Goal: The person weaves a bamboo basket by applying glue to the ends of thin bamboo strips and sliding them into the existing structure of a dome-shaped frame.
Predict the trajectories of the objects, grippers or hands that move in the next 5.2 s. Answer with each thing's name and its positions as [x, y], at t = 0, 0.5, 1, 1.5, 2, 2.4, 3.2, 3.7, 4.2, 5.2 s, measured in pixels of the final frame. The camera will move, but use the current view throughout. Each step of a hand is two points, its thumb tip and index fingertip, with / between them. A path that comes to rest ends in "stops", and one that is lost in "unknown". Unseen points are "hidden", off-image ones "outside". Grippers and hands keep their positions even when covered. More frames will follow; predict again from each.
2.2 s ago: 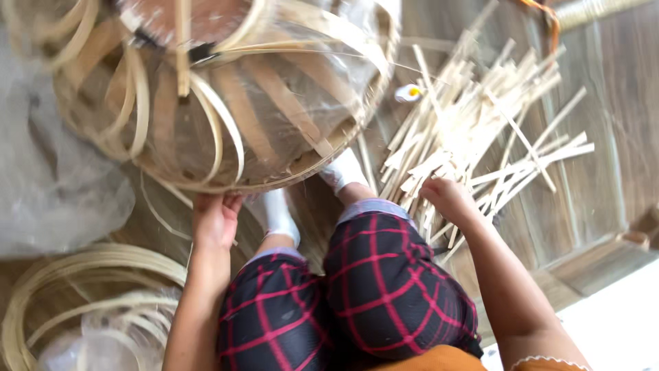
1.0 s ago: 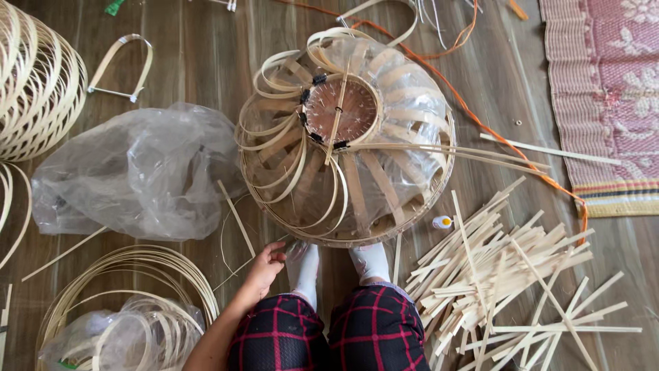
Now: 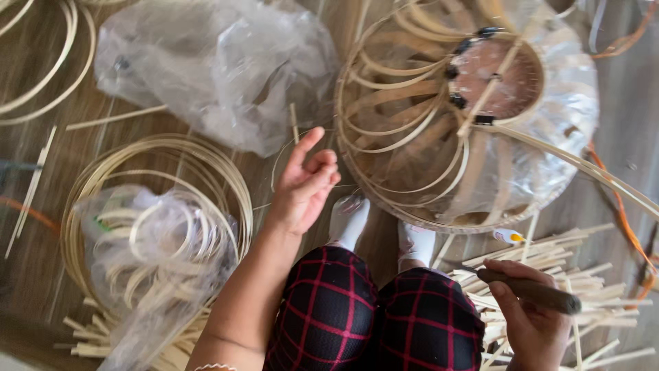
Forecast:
wooden-handled knife: [515, 286] [471, 262] [460, 249] [466, 250] [464, 248] [462, 250] [406, 231] [443, 235] [442, 240] [414, 229]
left hand: [325, 178]/[317, 138] [337, 193]/[330, 147] [348, 193]/[351, 171] [348, 194]/[352, 172] [350, 193]/[354, 173] [351, 194]/[355, 174] [388, 233]/[396, 193] [443, 262]/[467, 223] [366, 234]/[384, 215] [400, 256]/[418, 208]
right hand: [495, 288]/[508, 270] [450, 264]/[465, 252] [434, 248]/[448, 235] [441, 247]/[454, 237] [437, 244]/[451, 235] [435, 246]/[451, 236] [395, 240]/[401, 222] [416, 237]/[420, 220] [418, 239]/[417, 229] [401, 235]/[408, 216]

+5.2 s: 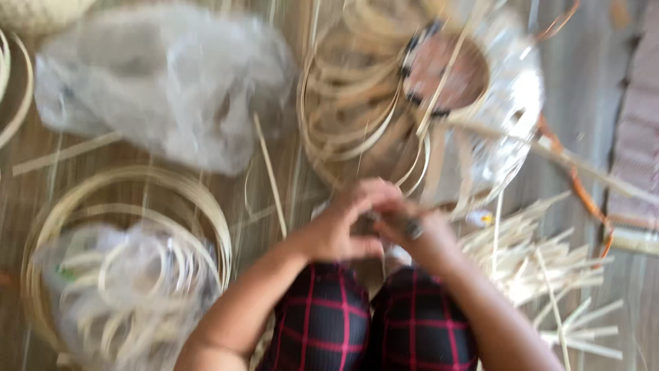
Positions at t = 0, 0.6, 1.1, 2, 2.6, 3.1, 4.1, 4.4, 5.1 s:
wooden-handled knife: [393, 222] [398, 233] [398, 235] [382, 215] [376, 207] [375, 207] [371, 208] [371, 209] [364, 210]
left hand: [384, 249]/[394, 199] [423, 246]/[451, 240] [418, 247]/[446, 242] [414, 219]/[428, 216] [408, 200]/[417, 201] [406, 200]/[415, 201] [403, 203]/[411, 202] [402, 203]/[411, 203] [393, 204]/[402, 202]
right hand: [383, 229]/[387, 209] [525, 169]/[569, 136] [558, 187]/[565, 182] [417, 226]/[419, 221] [404, 218]/[392, 209] [403, 218]/[391, 209] [402, 219]/[390, 211] [403, 218]/[393, 212] [406, 222]/[395, 214]

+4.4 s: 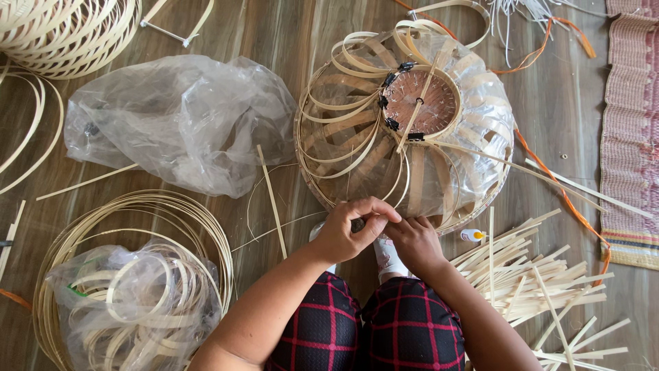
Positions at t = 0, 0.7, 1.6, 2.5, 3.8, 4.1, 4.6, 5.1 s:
wooden-handled knife: [357, 225] [352, 226] [351, 221] [362, 228] [366, 233] [370, 236] [368, 229] [370, 227]
left hand: [386, 219]/[394, 218] [378, 220]/[386, 218] [378, 211]/[384, 208] [395, 228]/[406, 228] [397, 232]/[402, 233] [400, 239]/[406, 238] [399, 229]/[406, 230] [400, 228]/[408, 228]
right hand: [396, 237]/[386, 231] [399, 240]/[387, 233] [390, 240]/[385, 237] [387, 250]/[380, 243] [460, 244]/[463, 242] [431, 233]/[435, 232] stops

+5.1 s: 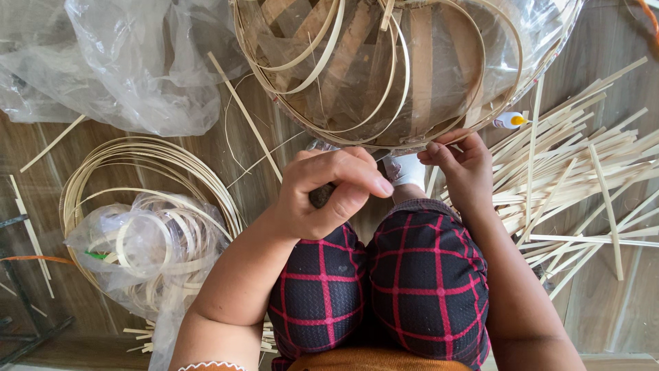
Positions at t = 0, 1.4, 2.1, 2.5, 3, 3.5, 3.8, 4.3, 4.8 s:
dome-shaped bamboo basket frame: [404, 57] [404, 57] [404, 57] [404, 57] outside outside outside outside outside
wooden-handled knife: [323, 194] [365, 221] [473, 158] [553, 177] [459, 203] hidden hidden hidden hidden
left hand: [369, 188]/[381, 187] [414, 195]/[430, 193] [402, 177]/[408, 128] [363, 182]/[380, 139] [336, 172]/[368, 149] [331, 163]/[372, 150] [328, 162]/[365, 143] [324, 156]/[365, 144] [289, 161]/[288, 126]
right hand: [434, 145]/[439, 141] [429, 154]/[433, 148] [467, 142]/[456, 136] [537, 166]/[529, 162] [440, 216]/[451, 212] [448, 200]/[457, 197] [462, 142]/[464, 136] [503, 103]/[490, 105] [461, 126]/[441, 133]

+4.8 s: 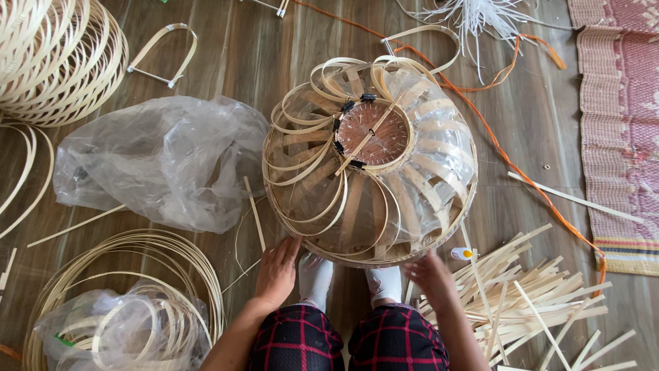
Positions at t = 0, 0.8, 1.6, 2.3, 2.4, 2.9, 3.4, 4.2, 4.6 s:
dome-shaped bamboo basket frame: [371, 161] [378, 172] [374, 171] [362, 163] [361, 161] [362, 168] [366, 168] [355, 185] [345, 173]
thin bamboo strip: hidden hidden hidden hidden hidden hidden hidden [475, 220] [437, 235]
left hand: [292, 266]/[298, 236] [276, 240]/[274, 206] [273, 236]/[265, 204] [290, 265]/[286, 248] [292, 264]/[287, 249] [289, 265]/[288, 253] [286, 257]/[284, 243] [265, 235]/[251, 217] [247, 213]/[229, 193]
right hand: [434, 251]/[419, 256] [434, 263]/[423, 257] [414, 279]/[407, 279] [513, 287]/[518, 287] [518, 285]/[531, 284] [519, 253]/[519, 251] unknown

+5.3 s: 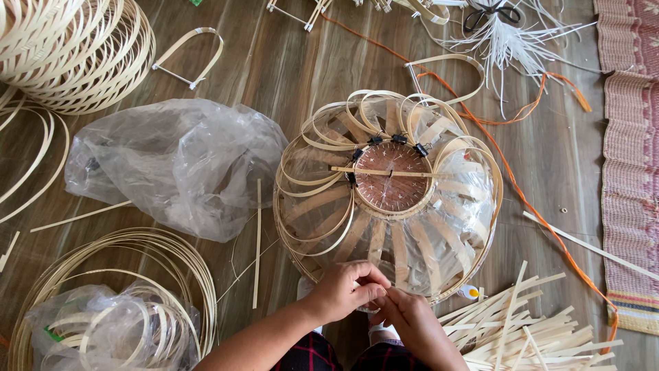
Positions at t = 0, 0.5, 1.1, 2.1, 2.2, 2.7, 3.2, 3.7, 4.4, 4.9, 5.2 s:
thin bamboo strip: [379, 294] [379, 271] [387, 260] [427, 248] [426, 242] [415, 254] [406, 259] [408, 275] stops
thin bamboo strip: hidden [396, 277] [428, 273] [474, 287] [483, 288] [455, 288] [431, 293] hidden hidden hidden hidden
left hand: [381, 288]/[384, 284] [363, 258]/[367, 257] [346, 241]/[349, 235] [408, 270]/[414, 236] [405, 273]/[412, 241] [401, 269]/[409, 244] [399, 267]/[402, 234] stops
right hand: [379, 300]/[373, 299] [401, 292]/[396, 293] [428, 289]/[430, 285] [470, 292]/[476, 291] [479, 291]/[482, 291] [452, 289]/[458, 287] [426, 309]/[431, 301] [524, 329]/[528, 315] [414, 240]/[410, 229] stops

